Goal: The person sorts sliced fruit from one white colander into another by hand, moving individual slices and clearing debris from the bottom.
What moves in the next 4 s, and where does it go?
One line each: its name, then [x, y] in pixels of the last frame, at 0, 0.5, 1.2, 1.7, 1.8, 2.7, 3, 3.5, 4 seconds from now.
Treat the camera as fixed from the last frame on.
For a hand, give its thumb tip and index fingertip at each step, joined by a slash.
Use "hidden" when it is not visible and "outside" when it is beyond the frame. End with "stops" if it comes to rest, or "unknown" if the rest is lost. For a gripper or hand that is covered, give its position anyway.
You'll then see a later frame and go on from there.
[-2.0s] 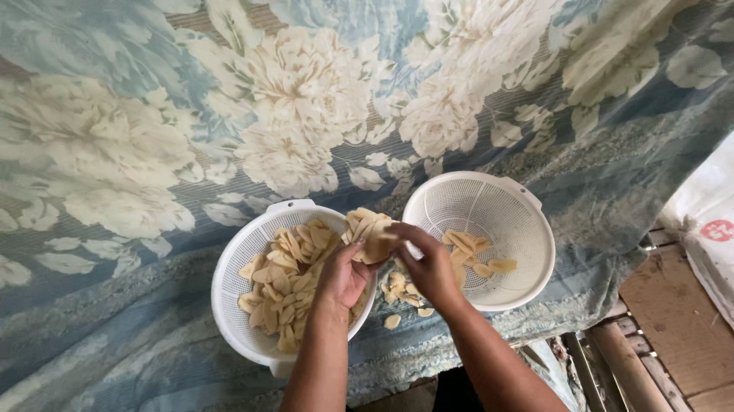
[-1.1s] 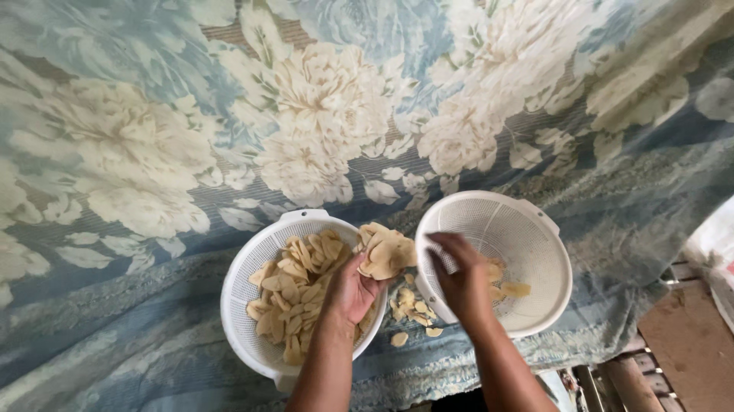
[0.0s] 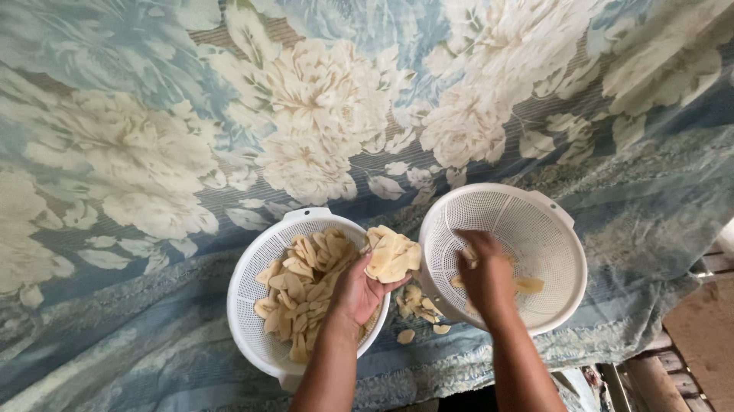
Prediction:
large bunch of banana slices: [391, 254] [384, 257] [386, 253] [390, 247] [388, 247] [382, 242] [380, 240] [383, 247] [384, 252]
left hand: [367, 252]/[389, 245] [364, 251]/[390, 246] [381, 256]/[389, 247] [382, 259]/[388, 246] [381, 259]/[389, 243] [355, 247]/[379, 240] [354, 246]/[382, 245] [372, 263]/[379, 235] [377, 259]/[391, 247]
right hand: [456, 254]/[455, 231] [395, 279]/[383, 257] [409, 255]/[406, 244] [399, 270]/[396, 252] [396, 271]/[397, 254] [381, 277]/[370, 261] [377, 266]/[375, 249] [460, 232]/[454, 219] [396, 254]/[390, 235]

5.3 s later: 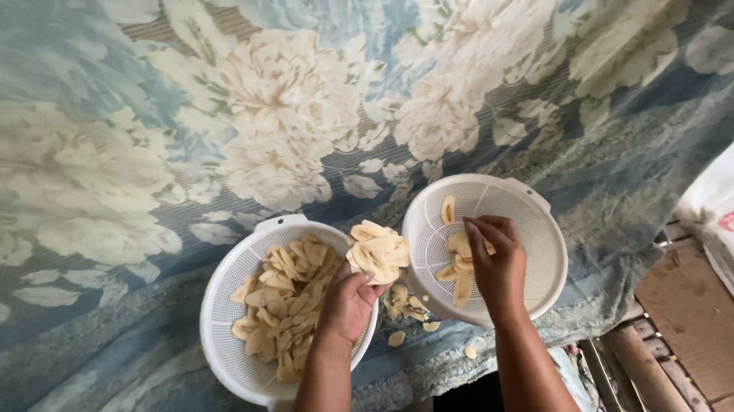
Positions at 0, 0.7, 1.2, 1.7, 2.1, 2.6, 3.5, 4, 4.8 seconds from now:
large bunch of banana slices: [377, 252] [386, 245] [388, 256] [389, 257] [399, 261] [390, 256] [381, 256] [386, 255] [387, 260]
left hand: [367, 274]/[374, 241] [377, 273]/[387, 244] [376, 271]/[385, 248] [389, 282]/[386, 255] [393, 277]/[391, 254] [389, 275]/[390, 256] [384, 271]/[388, 256] [388, 274]/[383, 254] [380, 268]/[378, 254]
right hand: [467, 231]/[466, 219] [396, 281]/[394, 259] [457, 237]/[455, 221] [398, 273]/[403, 263] [469, 232]/[469, 223] [405, 268]/[405, 250] [403, 284]/[396, 262] [422, 264]/[412, 249] [402, 280]/[409, 262]

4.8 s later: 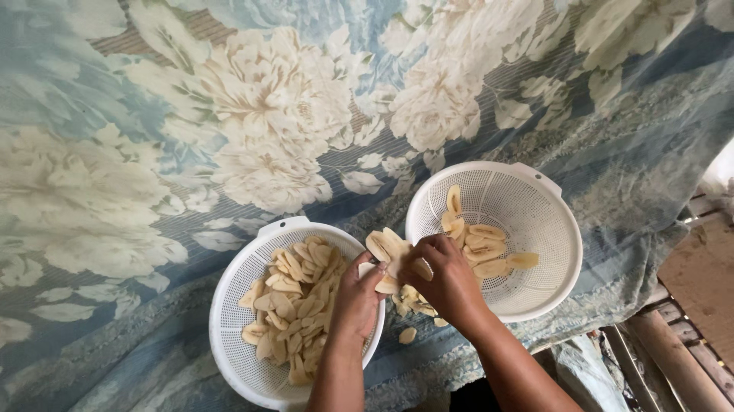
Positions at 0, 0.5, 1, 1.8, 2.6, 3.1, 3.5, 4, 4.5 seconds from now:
large bunch of banana slices: [389, 256] [390, 257] [385, 253] [380, 255] [392, 260] [400, 271] [380, 260] [380, 272] [386, 272]
left hand: [382, 265]/[380, 251] [379, 261]/[381, 244] [379, 263]/[380, 244] [377, 264]/[377, 241] [389, 271]/[391, 247] [401, 279]/[397, 251] [376, 259]/[363, 232] [364, 255]/[372, 233] [378, 259]/[387, 226]
right hand: [403, 277]/[409, 258] [437, 261]/[447, 253] [410, 265]/[416, 243] [459, 239]/[453, 233] [472, 224]/[470, 217] [415, 258]/[416, 250] [473, 196]/[484, 178] [411, 244]/[412, 237] [397, 272]/[398, 257]

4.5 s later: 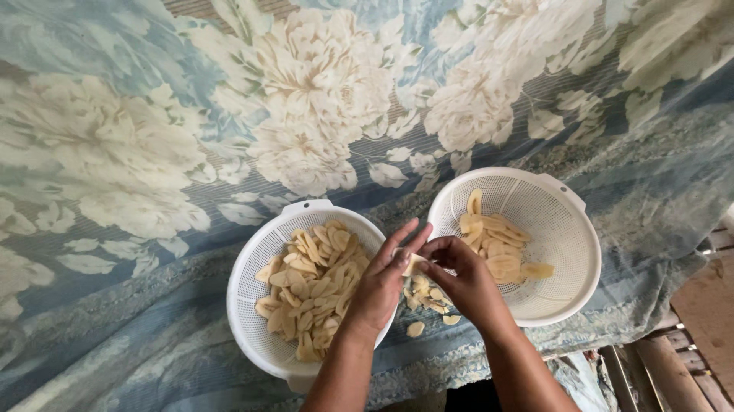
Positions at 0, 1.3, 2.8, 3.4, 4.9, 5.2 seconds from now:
small stack of banana slices: hidden [364, 233] [402, 248] [425, 263] [421, 267] [429, 271]
left hand: [409, 250]/[418, 219] [362, 231]/[359, 227] [389, 250]/[398, 240] [411, 255]/[421, 251] [417, 257]/[424, 254] [424, 267]/[428, 262]
right hand: [422, 265]/[424, 251] [404, 272]/[402, 252] [414, 268]/[411, 256] [430, 256]/[431, 241] [474, 242]/[480, 220] [446, 257]/[443, 244]

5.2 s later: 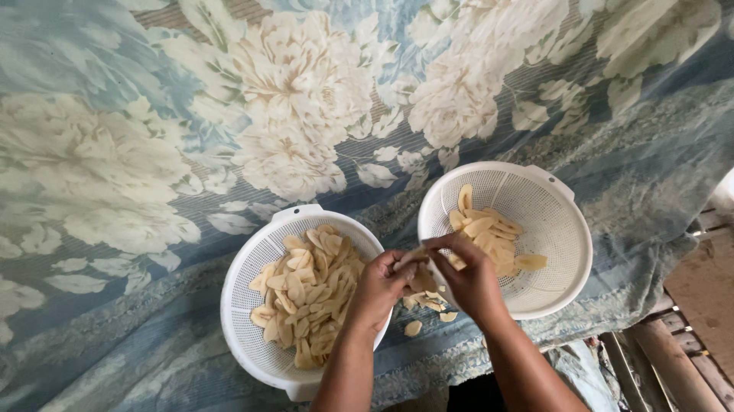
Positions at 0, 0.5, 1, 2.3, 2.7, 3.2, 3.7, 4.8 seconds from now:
small stack of banana slices: [417, 270] [402, 259] [407, 264] hidden hidden hidden hidden hidden
small stack of banana slices: hidden hidden hidden [361, 245] [419, 260] [427, 267] [411, 243] hidden
left hand: [412, 266]/[416, 261] [405, 270]/[404, 243] [402, 276]/[410, 247] [358, 245]/[356, 240] [404, 259]/[413, 262] [412, 263]/[415, 247] [423, 244]/[418, 232] [426, 245]/[438, 233]
right hand: [432, 255]/[429, 242] [422, 275]/[413, 256] [466, 239]/[472, 216] [448, 255]/[448, 238] [443, 255]/[436, 248] [449, 255]/[445, 261] [473, 239]/[444, 255] [435, 261]/[435, 235]

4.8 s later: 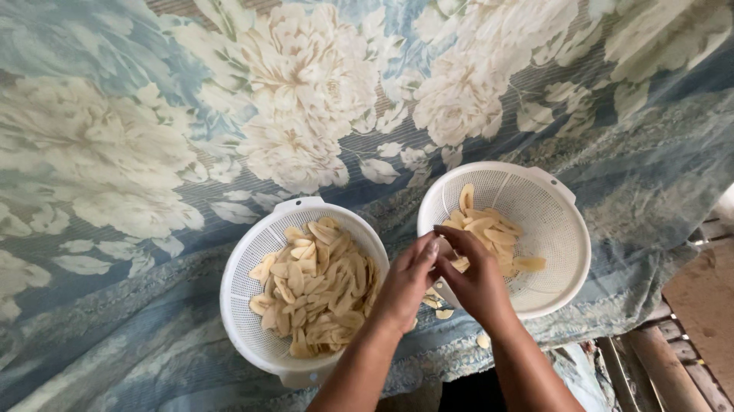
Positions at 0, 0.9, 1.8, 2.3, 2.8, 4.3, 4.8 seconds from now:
small stack of banana slices: hidden [349, 232] [417, 244] [413, 250] hidden hidden hidden
left hand: [431, 242]/[444, 230] [336, 228]/[341, 226] [406, 251]/[414, 242] [411, 251]/[413, 244] [368, 229]/[369, 222] [438, 262]/[440, 252] [439, 254]/[440, 238]
right hand: [439, 258]/[441, 232] [419, 257]/[416, 237] [425, 259]/[419, 252] [491, 229]/[486, 224] [465, 238]/[459, 230] [503, 221]/[492, 215] [471, 234]/[468, 218]

